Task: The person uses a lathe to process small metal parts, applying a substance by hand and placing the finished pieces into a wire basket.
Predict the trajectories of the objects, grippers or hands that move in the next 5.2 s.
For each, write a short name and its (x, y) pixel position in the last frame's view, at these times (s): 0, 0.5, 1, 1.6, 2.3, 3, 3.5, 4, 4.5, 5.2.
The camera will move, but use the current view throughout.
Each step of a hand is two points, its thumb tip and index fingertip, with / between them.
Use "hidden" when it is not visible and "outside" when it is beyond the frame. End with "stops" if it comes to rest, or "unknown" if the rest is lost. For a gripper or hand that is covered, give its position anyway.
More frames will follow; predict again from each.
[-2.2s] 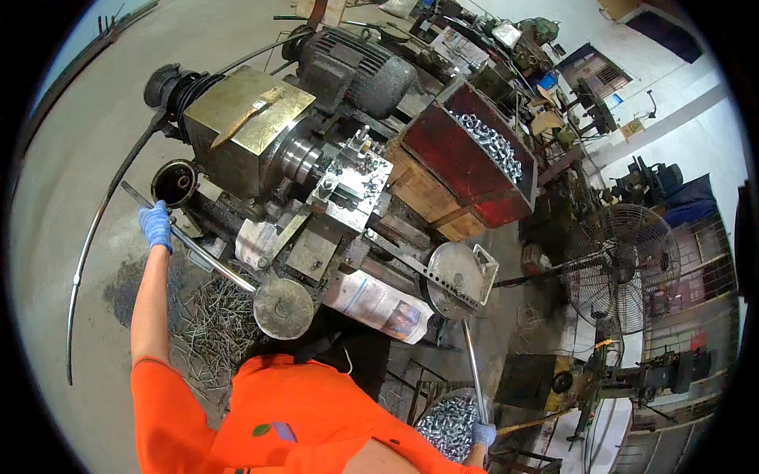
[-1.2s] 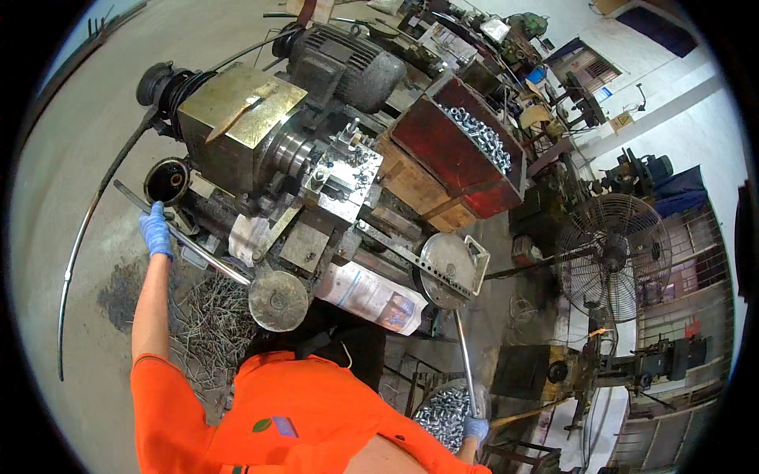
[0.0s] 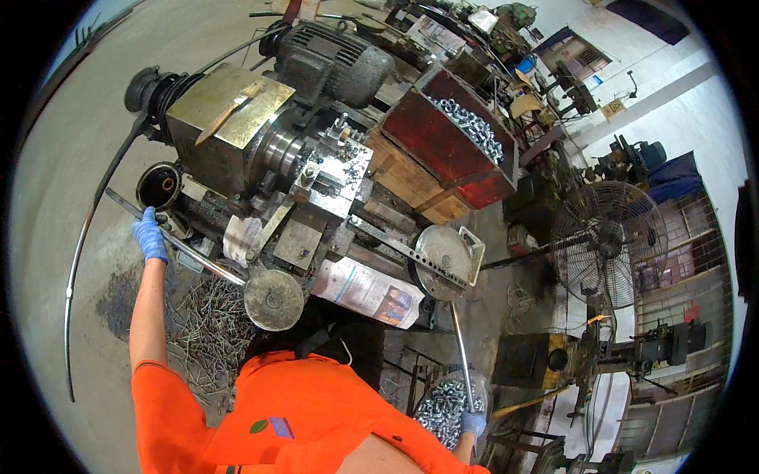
steel feed lever on disc: (461, 353) (460, 354) (460, 355) (460, 356) (488, 290) (500, 284) (511, 278) stops
left hand: (150, 205)/(154, 209) (150, 205)/(155, 211) (151, 204)/(156, 210) (151, 204)/(156, 210) (156, 211)/(159, 219) (164, 208)/(165, 221) (160, 211)/(165, 225) (185, 250)/(178, 245) (197, 256)/(188, 245) (125, 234)/(124, 227)
right hand: (465, 411)/(475, 417) (464, 416)/(474, 419) (459, 417)/(471, 422) (459, 415)/(473, 420) (487, 294)/(498, 300) (328, 150)/(340, 145) (332, 150)/(340, 154) (397, 216)/(398, 212) (412, 288)/(416, 284) (393, 227)/(404, 220)

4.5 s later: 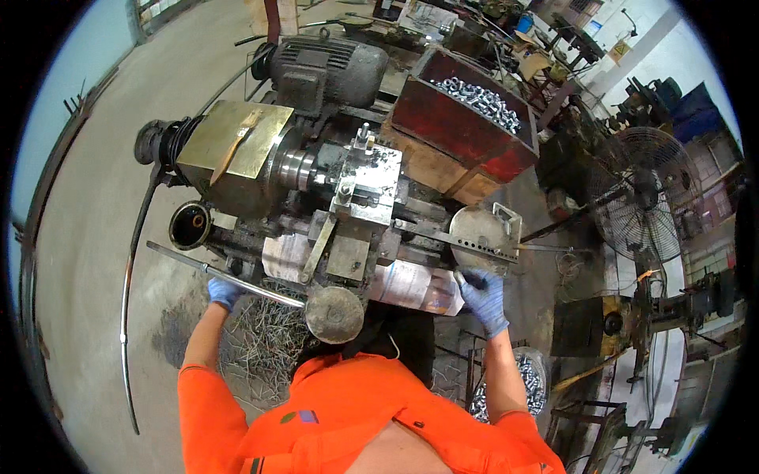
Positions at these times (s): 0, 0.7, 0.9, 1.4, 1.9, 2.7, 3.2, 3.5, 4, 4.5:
wooden-handled paintbrush: (236, 146) (236, 146) (236, 146) (236, 146) (236, 146) (236, 146) (236, 146) (238, 150) (236, 115) (273, 107)
long curved lever bar: (127, 284) (127, 284) (127, 284) (130, 294) (143, 299) (149, 269) (147, 318) stops
small metal part: (320, 178) (320, 178) (320, 178) (320, 178) (313, 173) (391, 144) hidden hidden hidden hidden
left hand: (242, 282)/(232, 273) (168, 278)/(165, 271) (108, 291)/(104, 288) (119, 317)/(129, 332) (134, 321)/(148, 339) (159, 270)/(152, 264) (233, 175)/(224, 158) (230, 172)/(227, 155) (241, 105)/(235, 107) (241, 100)/(249, 106)
right hand: (455, 276)/(458, 272) (423, 222)/(433, 212) (409, 204)/(417, 192) (381, 197)/(387, 179) (298, 197)/(321, 183) (374, 152)/(398, 150) (441, 208)/(453, 189) (454, 250)/(461, 238) (467, 272)/(473, 264) (469, 281)/(473, 277)

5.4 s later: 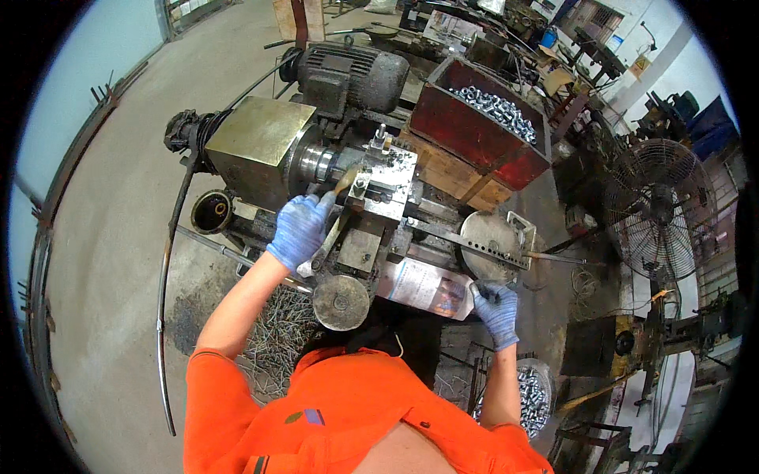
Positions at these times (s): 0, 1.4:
left hand: (326, 211)/(329, 197) (229, 198)/(223, 194)
right hand: (473, 289)/(478, 286) (498, 360)/(498, 366)

